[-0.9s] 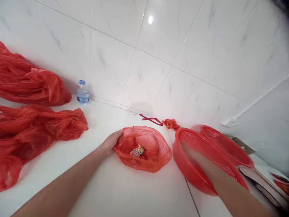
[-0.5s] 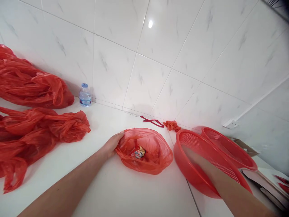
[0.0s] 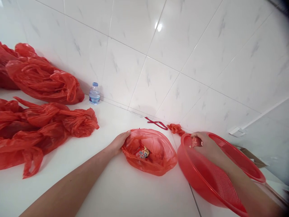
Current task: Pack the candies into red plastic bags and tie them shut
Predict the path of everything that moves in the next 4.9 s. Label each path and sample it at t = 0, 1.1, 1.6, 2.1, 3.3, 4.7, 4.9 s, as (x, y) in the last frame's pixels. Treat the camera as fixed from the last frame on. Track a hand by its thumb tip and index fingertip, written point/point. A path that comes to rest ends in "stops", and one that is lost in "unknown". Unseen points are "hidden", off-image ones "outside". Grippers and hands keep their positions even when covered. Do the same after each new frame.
red plastic bag: (149, 153) (147, 149) (147, 148) (149, 150) (148, 152) (125, 153) (126, 154)
dark red ribbon: hidden hidden hidden hidden hidden (163, 145) (157, 136)
handful of wrapped candies: (196, 142) (154, 148) (154, 148) (154, 148) (154, 148) (141, 151) (139, 153)
handful of wrapped candies: hidden hidden hidden (191, 144) (144, 147) (133, 154) (131, 155)
left hand: (132, 131)/(137, 133) (133, 132)/(137, 133) (133, 132)/(136, 132) (133, 131)/(137, 133) (135, 134)/(137, 132) (97, 127)/(94, 125) (85, 147)/(92, 128)

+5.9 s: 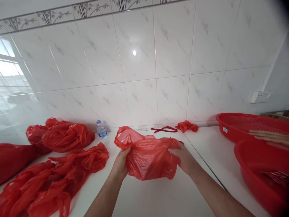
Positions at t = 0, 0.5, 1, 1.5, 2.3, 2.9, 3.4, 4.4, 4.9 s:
red plastic bag: (149, 157) (152, 160) (154, 168) (155, 174) (158, 172) (159, 175) (159, 173) (169, 168) (110, 156)
left hand: (132, 146)/(133, 145) (140, 147)/(142, 148) (149, 145)/(149, 145) (151, 152)/(150, 149) (152, 152)/(155, 155) (154, 155)/(157, 159) (153, 154)/(155, 158) (166, 172)/(166, 158) (105, 153)/(106, 147)
right hand: (168, 147)/(163, 143) (165, 135)/(167, 144) (155, 147)/(151, 143) (153, 148)/(153, 151) (160, 145)/(154, 151) (159, 154)/(154, 151) (160, 147)/(160, 146) (164, 152)/(164, 155) (163, 152)/(163, 154)

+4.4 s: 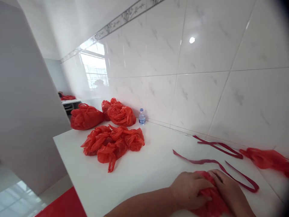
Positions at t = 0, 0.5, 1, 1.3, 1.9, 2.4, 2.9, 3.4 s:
red plastic bag: (211, 196) (147, 144) (135, 139) stops
bundle of red plastic bags: (122, 115) (122, 115) (122, 115) (122, 115) (122, 115) (122, 114) (121, 111) (139, 103)
left hand: (212, 203)/(216, 185) (145, 140)/(146, 135) (121, 144)/(119, 137) (117, 134)/(111, 129) (124, 120)/(123, 116) (126, 124)/(121, 118) (119, 116)/(118, 116) (135, 110)/(133, 112)
right hand: (210, 173)/(209, 177) (208, 173)/(207, 175) (209, 174)/(207, 176) (207, 174)/(206, 175) (165, 170)/(165, 161) (165, 171)/(166, 161) (166, 171)/(165, 161) (168, 167)/(168, 161)

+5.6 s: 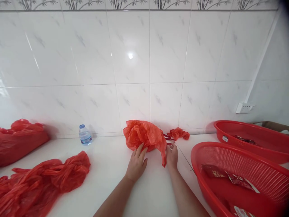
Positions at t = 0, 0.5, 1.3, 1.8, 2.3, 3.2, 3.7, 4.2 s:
red plastic bag: (160, 142) (157, 141) (159, 176) (154, 198) (146, 186) (141, 176) (146, 171) (152, 173)
left hand: (144, 158)/(147, 148) (143, 156)/(143, 143) (146, 177)/(147, 161) (150, 195)/(152, 179) (139, 178)/(145, 176) (126, 166)/(132, 167) (113, 164)/(107, 163) (133, 179)/(134, 186)
right hand: (171, 145)/(171, 143) (155, 154)/(163, 142) (160, 204)/(163, 209) outside (160, 192)/(160, 181) (167, 185)/(167, 182) (174, 179)/(176, 176) (174, 181)/(178, 167)

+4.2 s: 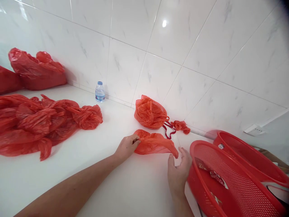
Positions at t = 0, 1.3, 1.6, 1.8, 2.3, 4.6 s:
red plastic bag: (154, 143) hidden (156, 155) (149, 155) (153, 158) (146, 149)
left hand: (138, 141)/(137, 146) (157, 143)/(160, 138) (157, 170)/(156, 174) (129, 150)/(133, 148) (144, 152)/(147, 154) (133, 143)/(136, 136)

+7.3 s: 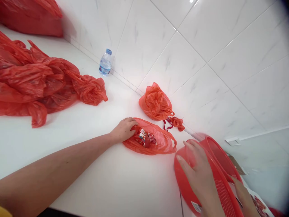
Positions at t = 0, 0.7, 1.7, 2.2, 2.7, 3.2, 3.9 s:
red plastic colander: (205, 181) (227, 202) (217, 193) stops
handful of wrapped candies: hidden (200, 206) hidden hidden hidden (153, 137) (153, 137)
right hand: (181, 155)/(184, 143) (185, 202)/(183, 184) (207, 202)/(205, 203) unknown

